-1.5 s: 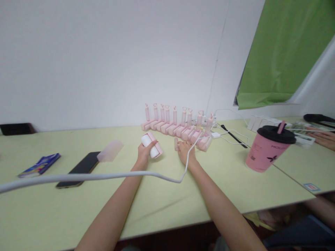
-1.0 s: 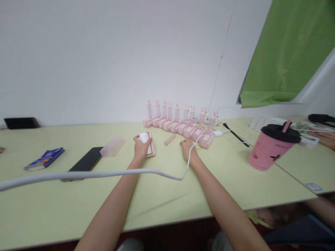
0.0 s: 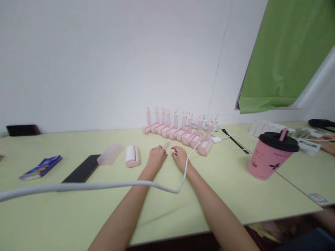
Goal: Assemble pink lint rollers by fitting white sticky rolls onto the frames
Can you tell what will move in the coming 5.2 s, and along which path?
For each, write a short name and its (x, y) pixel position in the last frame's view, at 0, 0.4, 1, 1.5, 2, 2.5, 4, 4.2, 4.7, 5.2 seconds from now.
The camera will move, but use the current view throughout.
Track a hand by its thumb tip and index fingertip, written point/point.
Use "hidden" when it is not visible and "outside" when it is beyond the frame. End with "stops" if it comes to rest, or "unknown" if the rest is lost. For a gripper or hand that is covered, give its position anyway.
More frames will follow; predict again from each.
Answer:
translucent pink handle sleeve: (166, 146) (166, 152) (161, 146) (163, 153) (164, 153) (165, 159) (177, 161) (177, 160) (171, 161) (167, 162)
pink handle insert with loop: (173, 151) (178, 147) (171, 146) (172, 152) (175, 148) (174, 155) (183, 160) (181, 159) (180, 158) (177, 159)
left hand: (167, 155)/(165, 153) (161, 155)/(162, 151) (162, 145)/(157, 140) (161, 151)/(158, 147) (160, 152)/(160, 149) (170, 160)/(166, 157) (174, 163)/(174, 162) (174, 163)/(173, 163) (176, 161)/(173, 155) (169, 161)/(172, 154)
right hand: (175, 154)/(171, 149) (177, 149)/(176, 143) (170, 151)/(169, 145) (170, 154)/(168, 150) (173, 150)/(171, 146) (169, 162)/(168, 158) (182, 158)/(184, 160) (181, 159)/(182, 160) (178, 157)/(179, 156) (177, 161)/(178, 161)

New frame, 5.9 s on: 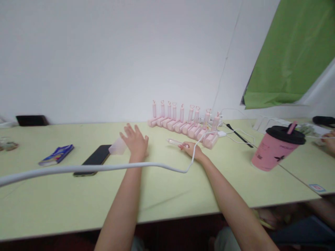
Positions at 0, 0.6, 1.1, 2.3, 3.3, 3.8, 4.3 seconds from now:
pink lint roller head with white roll: (156, 146) (162, 147) (163, 142) (170, 143) (174, 144) (168, 145) (172, 141)
translucent pink roller cover: (117, 146) (117, 146) (117, 146) (117, 146) (117, 146) (133, 139) (171, 138)
translucent pink handle sleeve: (174, 142) (176, 145) (174, 142) (179, 146) (181, 147) (177, 148) (179, 145)
left hand: (147, 137)/(138, 127) (166, 151)/(157, 143) (166, 135)/(163, 140) (172, 139)/(167, 138) (177, 140)/(172, 138) (135, 142)/(127, 137) (163, 135)/(161, 139)
right hand: (179, 146)/(183, 150) (182, 147)/(181, 144) (177, 146)/(179, 142) (179, 149)/(184, 146) (178, 150)/(184, 154) (175, 150)/(182, 154) (178, 146)/(180, 146)

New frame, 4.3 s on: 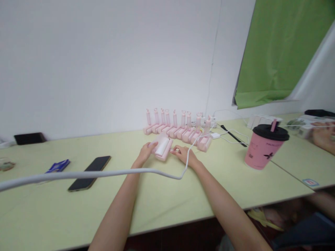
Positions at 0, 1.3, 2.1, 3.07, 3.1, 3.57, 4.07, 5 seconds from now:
pink lint roller head with white roll: (163, 148) (164, 152) (166, 147) (163, 149) (163, 149) (166, 141) (155, 145) (139, 129)
translucent pink roller cover: (160, 146) (162, 151) (163, 145) (159, 147) (159, 147) (163, 141) (153, 147) (140, 132)
translucent pink handle sleeve: (173, 151) (175, 153) (175, 151) (171, 151) (171, 151) (170, 142) (163, 140) (137, 118)
pink handle insert with loop: hidden hidden hidden hidden hidden (172, 143) (169, 136) (135, 111)
left hand: (156, 142)/(155, 146) (164, 148)/(163, 158) (165, 148)/(159, 141) (161, 140)/(155, 133) (160, 140)/(154, 133) (166, 151)/(169, 143) (156, 150)/(154, 145) (139, 127)/(132, 128)
right hand: (172, 152)/(175, 152) (171, 153)/(174, 156) (172, 150)/(177, 151) (168, 153)/(172, 150) (168, 153)/(172, 150) (172, 146)/(172, 145) (180, 140)/(173, 144) (171, 149)/(168, 151)

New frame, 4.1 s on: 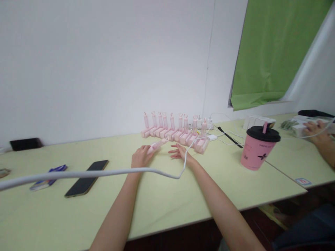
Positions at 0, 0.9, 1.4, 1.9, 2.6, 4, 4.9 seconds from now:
pink lint roller head with white roll: (153, 149) (137, 133) stops
translucent pink roller cover: (151, 151) (138, 135) stops
translucent pink handle sleeve: (160, 143) (135, 122) (137, 121) stops
pink handle insert with loop: (166, 139) (133, 115) (135, 113) stops
pink lint roller head with white roll: (202, 145) (202, 145) (202, 145) (202, 145) (201, 144) (193, 149) (175, 151)
translucent pink roller cover: (201, 149) (201, 149) (201, 149) (201, 149) (201, 147) (194, 152) (173, 154)
translucent pink handle sleeve: (204, 129) (204, 129) (204, 129) (204, 129) (201, 129) (192, 135) (174, 137)
pink handle insert with loop: (205, 120) (205, 120) (205, 120) (205, 120) hidden hidden (173, 129)
left hand: (153, 154)/(151, 149) (136, 131)/(130, 132) (135, 130)/(133, 131) (137, 145)/(136, 143) (153, 153)/(156, 152) (170, 159)/(166, 146) (167, 156)/(158, 144)
right hand: (177, 143)/(170, 147) (168, 152)/(165, 154) (168, 152)/(165, 154) (168, 152)/(165, 153) (188, 142)/(187, 142) (179, 152)/(183, 144) (175, 151)/(180, 145)

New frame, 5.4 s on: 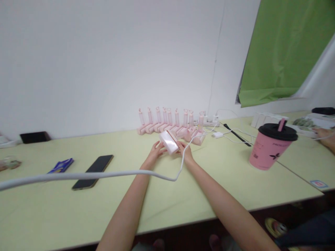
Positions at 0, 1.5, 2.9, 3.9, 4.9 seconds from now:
pink lint roller head with white roll: (170, 141) (169, 144) (155, 138) (137, 153) (137, 153)
translucent pink roller cover: (168, 143) (128, 145) (122, 154) stops
translucent pink handle sleeve: (179, 144) (180, 147) (178, 145) (176, 146) (174, 154)
left hand: (163, 142)/(161, 141) (131, 148)/(123, 143) (161, 142)/(152, 139) (175, 157)/(176, 142) (170, 155)/(166, 155)
right hand: (177, 142)/(173, 143) (182, 148)/(182, 144) (177, 148)/(181, 149) (178, 153)/(172, 147) (180, 153)/(181, 153)

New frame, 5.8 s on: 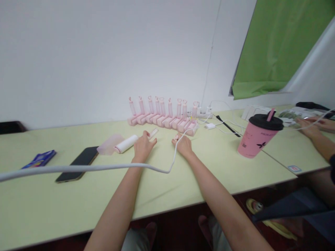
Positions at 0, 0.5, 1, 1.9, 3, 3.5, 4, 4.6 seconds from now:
pink lint roller head with white roll: (126, 144) (126, 144) (133, 137) (160, 140) (164, 146) (165, 144) (162, 143) (163, 142)
translucent pink handle sleeve: (153, 134) (155, 136) (162, 135) (162, 135) (162, 135) (162, 135) (162, 135) hidden
left hand: (155, 140)/(149, 137) (151, 141)/(150, 134) (139, 138)/(133, 136) (167, 143)/(163, 136) (166, 149)/(167, 140) (167, 148)/(167, 140) (166, 147)/(164, 139) (169, 146)/(170, 138)
right hand: (175, 140)/(177, 139) (176, 140)/(175, 130) (174, 139)/(170, 132) (167, 139)/(163, 136) (168, 147)/(168, 144) (170, 147)/(168, 140) (168, 146)/(166, 141) (164, 141)/(172, 141)

